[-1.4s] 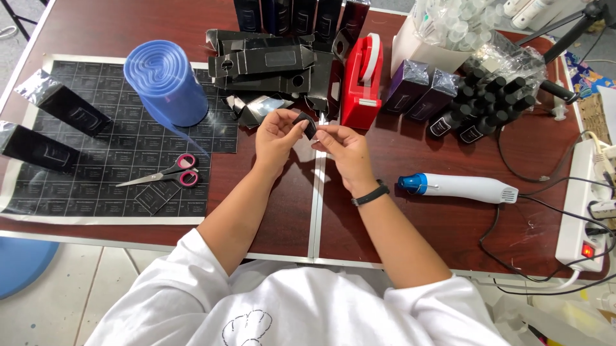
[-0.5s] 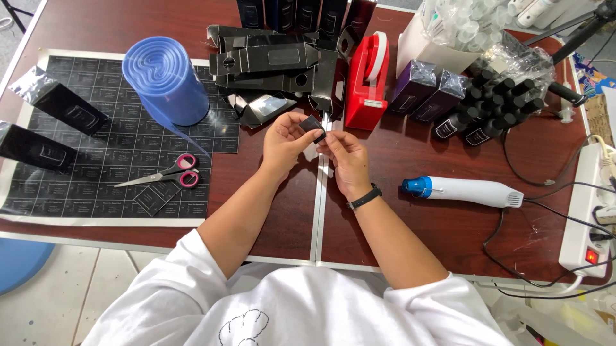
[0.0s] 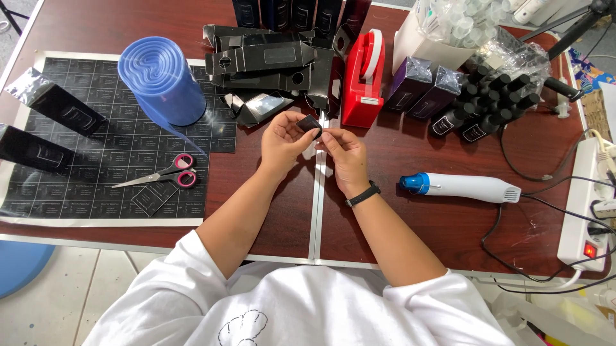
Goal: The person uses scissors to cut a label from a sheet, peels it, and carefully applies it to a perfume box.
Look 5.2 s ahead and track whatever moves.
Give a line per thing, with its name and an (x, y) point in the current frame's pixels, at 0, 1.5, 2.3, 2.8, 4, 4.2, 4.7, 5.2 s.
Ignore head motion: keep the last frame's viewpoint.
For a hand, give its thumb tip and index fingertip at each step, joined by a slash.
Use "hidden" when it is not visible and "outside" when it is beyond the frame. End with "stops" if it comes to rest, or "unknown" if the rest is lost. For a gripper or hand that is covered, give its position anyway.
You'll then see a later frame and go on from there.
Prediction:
black label sticker: (310, 126) (311, 127) (313, 67) (316, 61) (319, 69) (318, 65) stops
left hand: (318, 130)/(306, 118) (319, 131)/(308, 120) (324, 68)/(321, 71) (329, 66)/(320, 59) (336, 76)/(324, 72) (335, 72)/(319, 69) (345, 78)/(328, 72) (343, 77)/(326, 70)
right hand: (325, 133)/(323, 129) (327, 134)/(323, 131) (335, 76)/(332, 72) (343, 64)/(338, 61) (345, 68)/(339, 68) (350, 68)/(340, 67) (347, 73)/(339, 70) (347, 75)/(337, 74)

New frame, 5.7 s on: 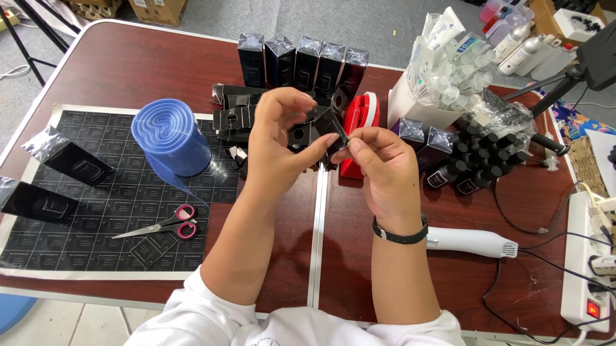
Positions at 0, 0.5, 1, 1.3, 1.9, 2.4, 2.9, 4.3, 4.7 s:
black label sticker: (330, 130) (354, 128) (346, 130) (347, 125) (331, 122) (331, 120) (333, 123) (318, 117) (332, 149)
yellow backing paper: hidden (360, 124) (352, 123) (351, 120) (369, 133) (371, 146) (394, 134) (379, 131) hidden
left hand: (335, 137)/(312, 106) (345, 146)/(348, 128) (336, 137)/(334, 128) (334, 138)/(332, 131) (312, 123)/(308, 119) (308, 119)/(304, 116) (313, 121)/(308, 118) (296, 114)/(293, 111) (314, 141)/(316, 137)
right hand: (353, 144)/(350, 140) (355, 134)/(353, 132) (355, 133)/(351, 133) (344, 135)/(351, 132) (361, 133)/(376, 123) (383, 124)/(365, 122) (386, 129)/(392, 124) (387, 132)/(381, 120) (410, 165)/(408, 167)

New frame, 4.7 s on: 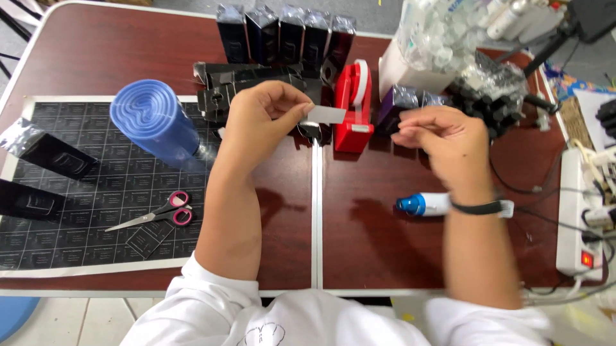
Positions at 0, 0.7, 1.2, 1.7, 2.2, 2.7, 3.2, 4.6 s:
black label sticker: (326, 115) (305, 110) (314, 126) (321, 133) (319, 135) (316, 133) (288, 140) (267, 132)
left hand: (307, 108)/(308, 103) (306, 105)/(304, 109) (303, 95)/(300, 101) (302, 103)/(300, 110) (300, 111)/(296, 112) (282, 76)/(277, 63) (306, 90)/(296, 72) (300, 83)/(289, 69)
right hand: (407, 128)/(405, 129) (362, 125)/(352, 106) (317, 104)/(300, 107) (313, 118)/(307, 123) (312, 125)/(304, 127) (315, 113)/(308, 116) (308, 122)/(302, 118) (278, 121)/(286, 100)

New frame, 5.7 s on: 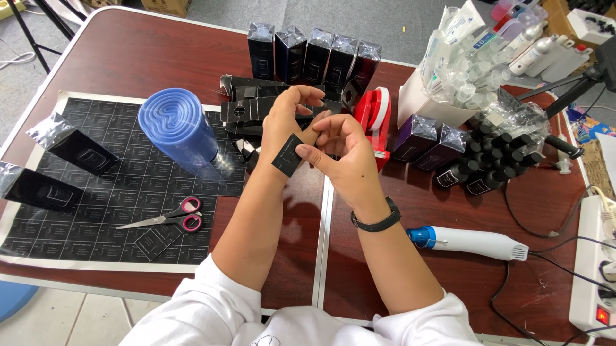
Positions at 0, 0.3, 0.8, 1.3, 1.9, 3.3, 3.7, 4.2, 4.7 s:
black label sticker: (289, 156) (296, 156) (301, 163) (293, 162) (279, 152) (277, 149) (275, 149) (272, 145) (269, 145)
left hand: (327, 116)/(320, 97) (327, 113)/(326, 96) (330, 119)/(333, 95) (322, 120)/(328, 93) (317, 114)/(317, 93) (304, 123)/(311, 104) (305, 120)/(313, 102) (306, 122)/(317, 98) (304, 120)/(314, 96)
right hand: (297, 147)/(317, 126) (299, 142)/(321, 124) (301, 134)/(322, 127) (310, 133)/(322, 128) (292, 161)/(308, 116) (274, 170)/(262, 166) (279, 164)/(270, 152) (279, 165)/(271, 167) (278, 166)/(269, 171)

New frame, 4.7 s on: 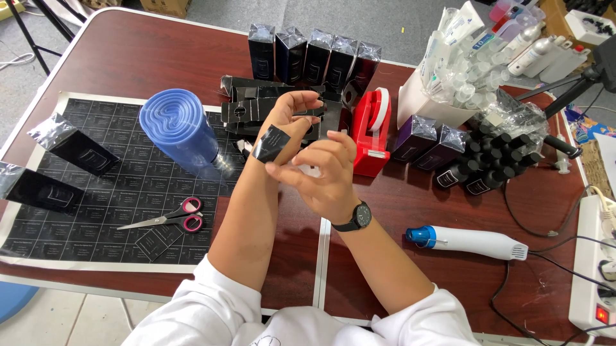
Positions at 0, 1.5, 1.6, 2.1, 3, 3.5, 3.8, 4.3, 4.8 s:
black label sticker: (270, 144) (302, 199) (302, 200) (302, 195) (264, 173) (259, 170) (263, 175) (263, 184) (252, 187)
black perfume carton with open flaps: hidden (278, 129) (278, 129) (278, 129) (265, 129) (268, 126) (271, 119) (253, 108) (235, 115)
flat black perfume carton: (249, 111) (249, 111) (249, 111) (249, 111) (267, 109) (270, 104) (274, 100) (335, 71) (309, 107)
left hand: (305, 119)/(315, 95) (308, 168)/(308, 149) (309, 169)/(309, 147) (306, 163)/(302, 145) (274, 138)/(235, 126) (269, 134)/(248, 119) (273, 133)/(259, 119) (265, 132)/(228, 123) (247, 133)/(208, 129)
right hand: (280, 165)/(271, 170) (329, 180)/(328, 177) (331, 175)/(330, 171) (309, 132)/(316, 107) (306, 127)/(304, 102) (304, 125)/(306, 103) (314, 116)/(320, 97) (335, 107)/(342, 90) (320, 131)/(301, 120)

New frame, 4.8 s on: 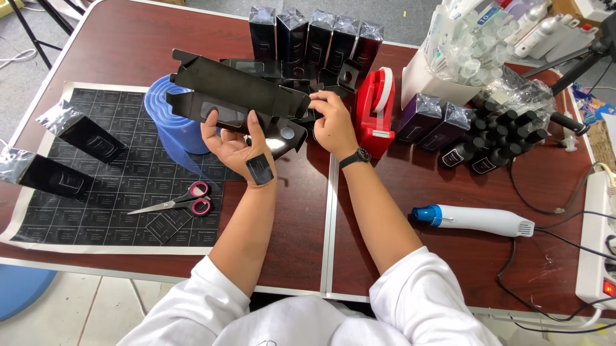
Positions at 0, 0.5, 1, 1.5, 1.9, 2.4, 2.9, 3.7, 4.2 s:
black label sticker: (260, 170) (275, 169) (290, 176) (277, 181) (284, 181) (286, 182) (286, 181) (285, 184) (275, 179)
black perfume carton with open flaps: (241, 98) (298, 109) (327, 135) (319, 149) (323, 166) (327, 182) (327, 183) (328, 186) (321, 154)
flat black perfume carton: (317, 80) (286, 125) stops
left hand: (253, 117)/(215, 113) (302, 121)/(274, 101) (326, 137)/(318, 126) (300, 126)/(344, 123) (312, 140)/(348, 142) (333, 149)/(353, 154) (335, 153)/(350, 164) (342, 168)/(339, 171) (307, 132)/(341, 139)
right hand: (325, 115)/(306, 104) (323, 120)/(322, 109) (338, 154)/(339, 152) (339, 157)/(331, 163) (346, 162)/(364, 140) (363, 166)/(367, 140) (368, 166)/(365, 145) (357, 180)/(365, 157) (367, 173)/(376, 124)

